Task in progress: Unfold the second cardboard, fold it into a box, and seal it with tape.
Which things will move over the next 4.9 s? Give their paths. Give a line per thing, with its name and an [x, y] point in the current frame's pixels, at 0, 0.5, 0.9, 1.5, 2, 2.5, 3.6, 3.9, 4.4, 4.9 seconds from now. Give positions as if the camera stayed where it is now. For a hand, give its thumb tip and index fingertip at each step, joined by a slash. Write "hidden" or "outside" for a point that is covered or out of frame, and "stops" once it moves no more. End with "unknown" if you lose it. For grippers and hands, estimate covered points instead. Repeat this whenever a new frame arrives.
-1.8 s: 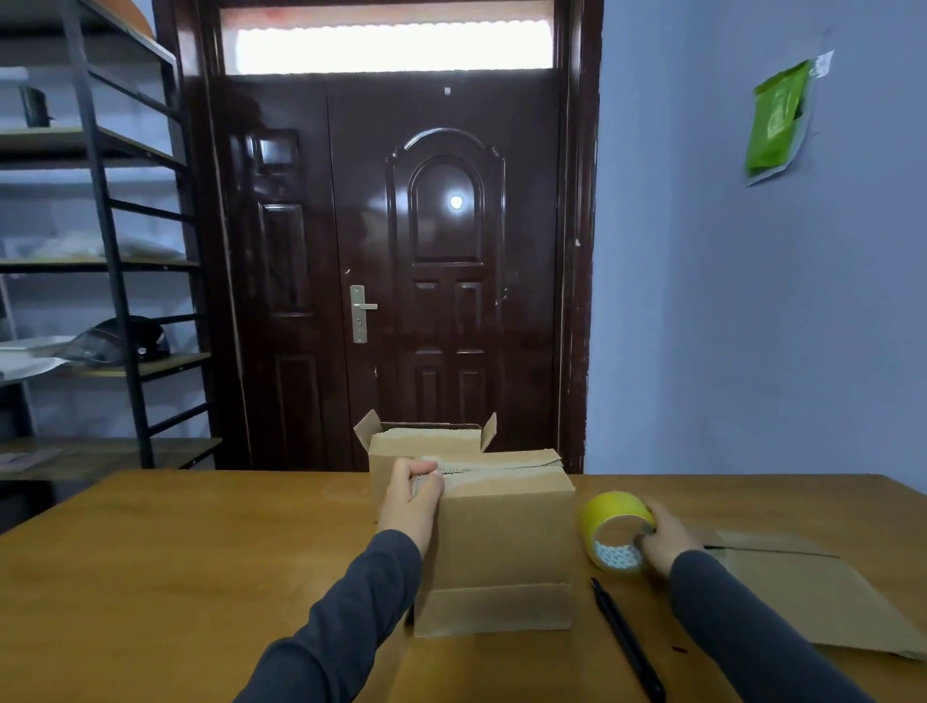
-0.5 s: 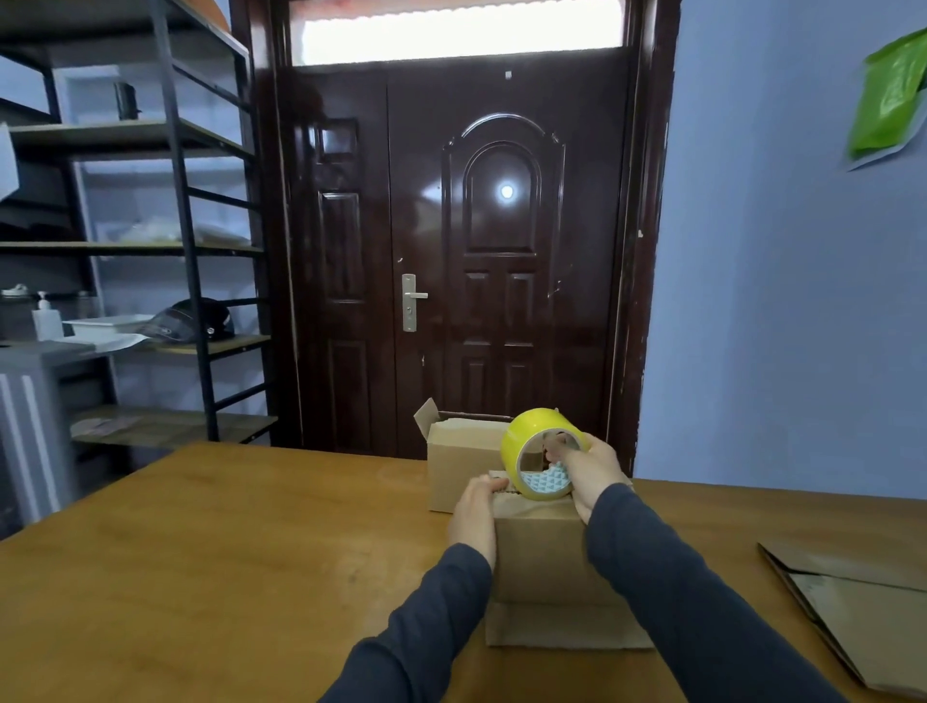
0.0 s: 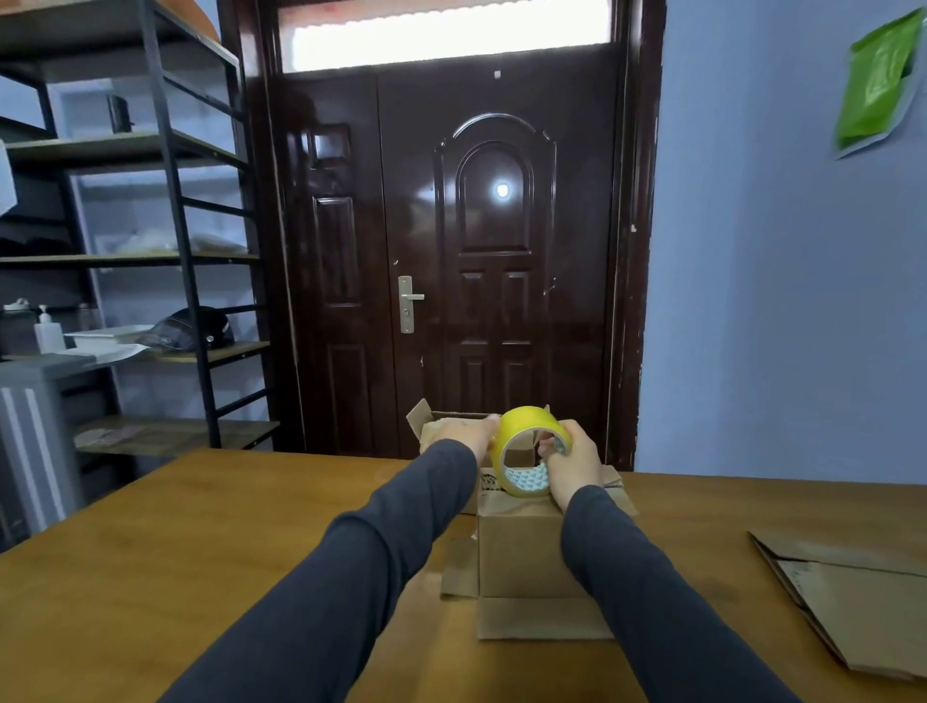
yellow tape roll: [532, 451] [525, 408] [534, 424] [547, 434] [548, 442] [544, 443] [544, 446] [543, 446] [531, 449] [666, 458]
left hand: [489, 413]/[486, 442] [485, 413]/[488, 411] [475, 437]/[483, 460] [434, 454]/[434, 477] [456, 482]/[455, 496] [440, 476]/[418, 487] [466, 482]/[501, 513] [548, 511]/[487, 452] [537, 539]/[494, 467] [531, 538]/[498, 467]
right hand: [548, 441]/[541, 439] [514, 414]/[521, 434] [527, 429]/[535, 441] [559, 437]/[560, 438] [554, 431]/[562, 429] [551, 427]/[559, 426] [550, 430]/[554, 432] [550, 434]/[551, 435] [535, 465]/[542, 454] [688, 443]/[659, 433]

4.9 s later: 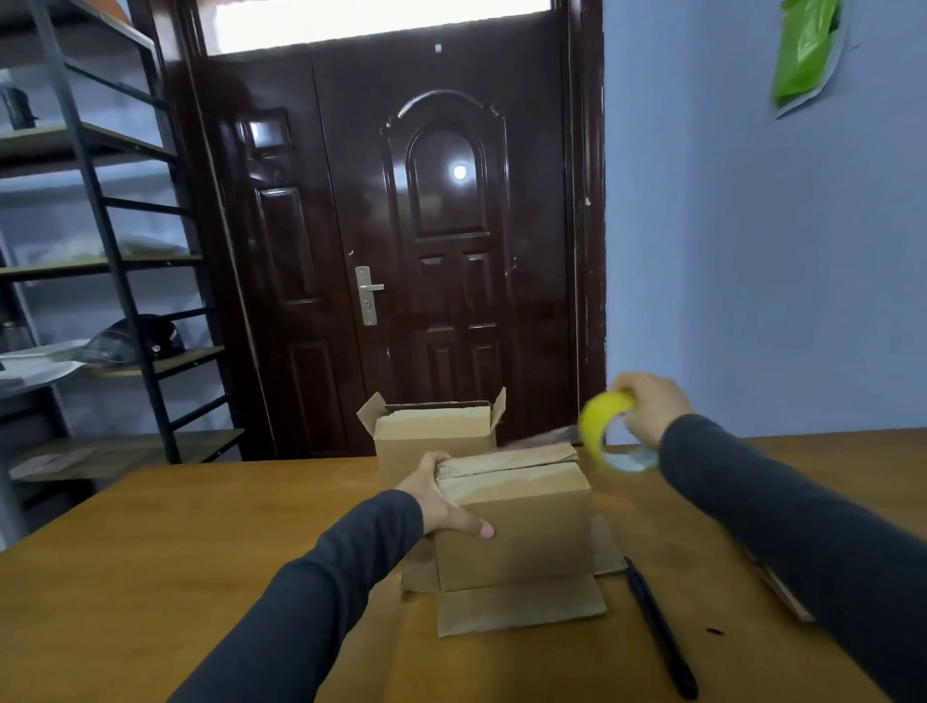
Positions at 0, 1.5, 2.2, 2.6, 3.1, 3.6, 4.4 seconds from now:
yellow tape roll: [618, 432] [606, 501] [607, 524] [608, 522] [645, 504] stops
black utility knife: [660, 628] [660, 628] [660, 628] [660, 628] [660, 628] [727, 589] [614, 449]
left hand: [488, 527]/[454, 457] [547, 454]/[508, 437] [576, 451]/[563, 437] [584, 452]/[560, 443] [582, 469]/[563, 448] [581, 464]/[563, 445] [555, 449]/[542, 456]
right hand: [639, 414]/[611, 407] [623, 511]/[596, 463] [595, 484]/[579, 457] [592, 496]/[580, 464] [648, 552]/[667, 550] [718, 592]/[750, 590] [617, 469]/[611, 456]

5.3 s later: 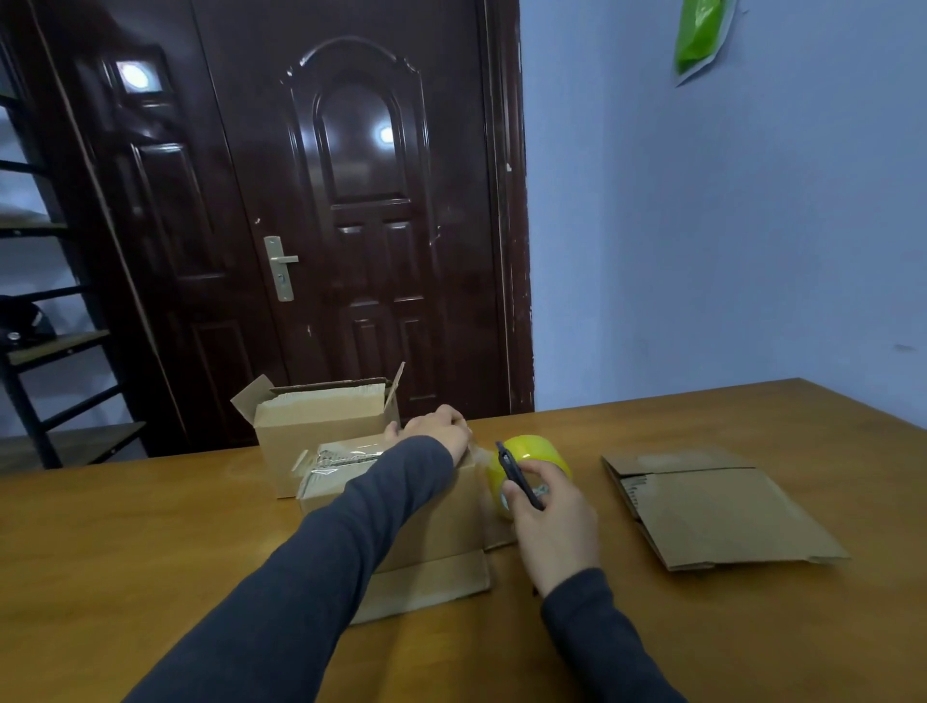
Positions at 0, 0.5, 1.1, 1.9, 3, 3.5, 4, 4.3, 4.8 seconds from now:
brown cardboard box (second): [403, 522] [402, 521] [398, 519] [393, 508] [389, 522] [353, 479] [388, 478] [390, 497] [515, 456]
black utility knife: [519, 477] [488, 480] [511, 510] hidden [553, 588] stops
left hand: [458, 425]/[463, 421] [458, 422]/[460, 422] [469, 426]/[459, 414] [343, 410]/[344, 394] [303, 472]/[344, 480] [199, 456]/[285, 444] [326, 526]/[300, 457] [355, 535]/[304, 483] [467, 497]/[425, 449]
right hand: [509, 477]/[513, 458] [484, 477]/[491, 457] [508, 516]/[504, 492] [491, 462]/[498, 417] [453, 452]/[455, 442] [445, 432]/[435, 404] [442, 495]/[460, 445] [441, 524]/[469, 470] [567, 493]/[591, 449]

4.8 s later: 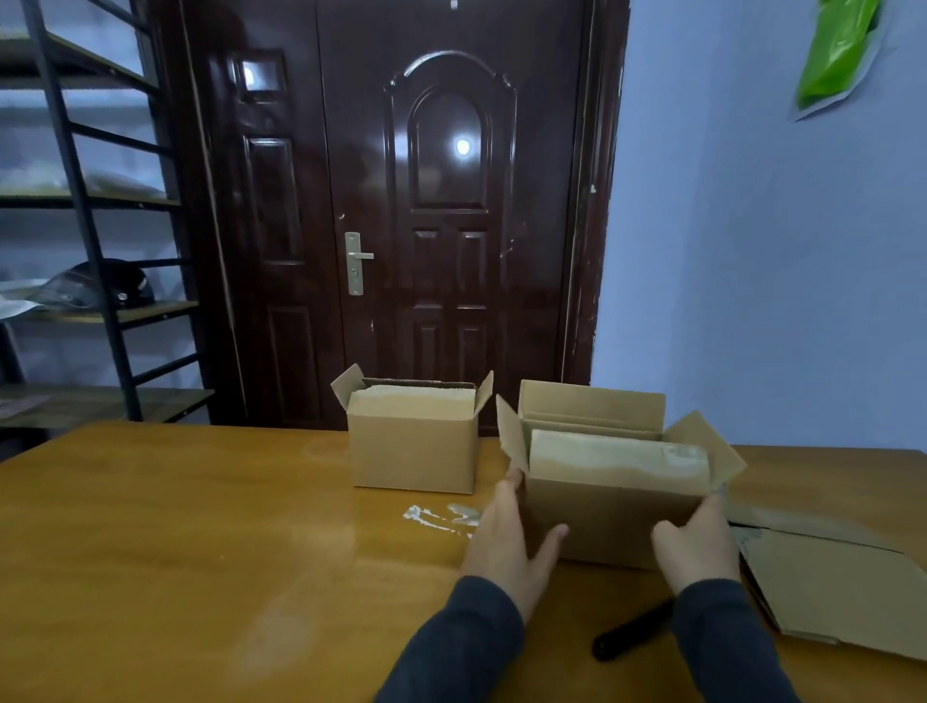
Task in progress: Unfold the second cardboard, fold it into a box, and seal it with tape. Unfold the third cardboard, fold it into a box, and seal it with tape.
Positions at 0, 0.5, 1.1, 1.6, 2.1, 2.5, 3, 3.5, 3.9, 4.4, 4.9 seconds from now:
brown cardboard box (second): [614, 486] [604, 450] [583, 440] [590, 441] stops
brown cardboard box (third): [837, 584] [837, 584] [837, 584] [837, 584] [837, 584] [864, 559] outside [575, 432] [448, 504] [483, 506] [480, 515]
left hand: [564, 520]/[520, 463] [554, 466]/[526, 426] [545, 468]/[509, 426] [566, 403]/[533, 361] [882, 572]/[784, 491] [890, 584]/[804, 522] outside [525, 414]/[568, 332] [366, 482]/[401, 414] [442, 463]/[414, 414] [441, 474]/[423, 474]
right hand: [666, 534]/[693, 491] [650, 493]/[666, 463] [633, 472]/[654, 439] [677, 421]/[729, 362] outside outside outside [735, 398]/[718, 403] [535, 401]/[526, 430] [545, 428]/[514, 446] [507, 450]/[535, 437]

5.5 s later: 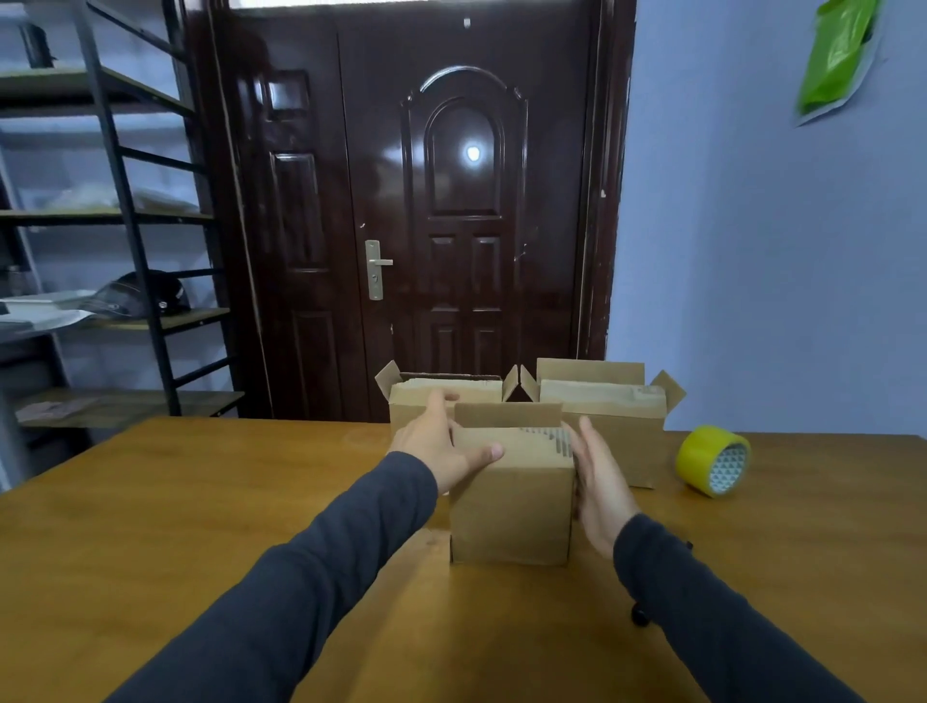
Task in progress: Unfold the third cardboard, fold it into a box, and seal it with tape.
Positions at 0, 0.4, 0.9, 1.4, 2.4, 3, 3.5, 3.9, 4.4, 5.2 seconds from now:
yellow tape roll: [713, 461] [713, 461] [713, 461] [713, 461] [713, 461] [713, 461] [710, 461] [735, 433] [562, 390] [526, 388]
left hand: [504, 442]/[461, 391] [497, 441]/[478, 414] [487, 440]/[488, 433] [483, 449]/[488, 447] [467, 450]/[473, 449] [476, 452]/[483, 450] stops
right hand: [578, 421]/[546, 426] [547, 439]/[543, 426] [559, 443]/[543, 434] [562, 457]/[546, 437] [546, 460]/[533, 440] [550, 454]/[536, 437] [735, 432]/[724, 445] [729, 438]/[725, 440] [577, 417]/[565, 390] [554, 402]/[528, 386]

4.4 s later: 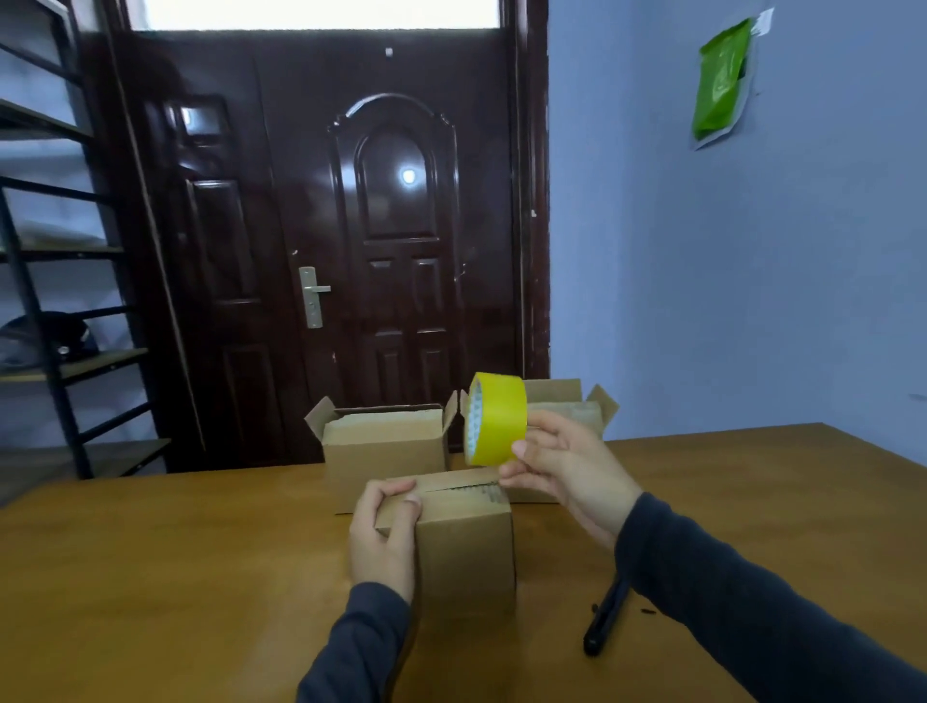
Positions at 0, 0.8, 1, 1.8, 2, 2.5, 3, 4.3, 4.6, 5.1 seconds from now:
yellow tape roll: [495, 419] [459, 420] [451, 431] [449, 430] [454, 442] [453, 449] [466, 447] [419, 436] [409, 440] [392, 443]
brown cardboard box (third): [456, 539] [458, 545] [455, 544] [445, 548] [433, 552] stops
left hand: [414, 497]/[421, 490] [412, 498]/[417, 490] [415, 489]/[419, 485] [395, 488]/[410, 464] [358, 443]/[385, 457] [395, 464]/[404, 489] [424, 468]/[422, 475] [353, 472]/[362, 470] [289, 453]/[290, 452] [339, 527]/[350, 526]
right hand: [511, 447]/[498, 420] [489, 432]/[462, 418] [486, 421]/[461, 418] [470, 481]/[468, 465] [500, 509]/[469, 474] [513, 524]/[473, 493] [492, 493]/[469, 480] [453, 431]/[464, 395] [442, 429]/[439, 402] [421, 448]/[435, 456]

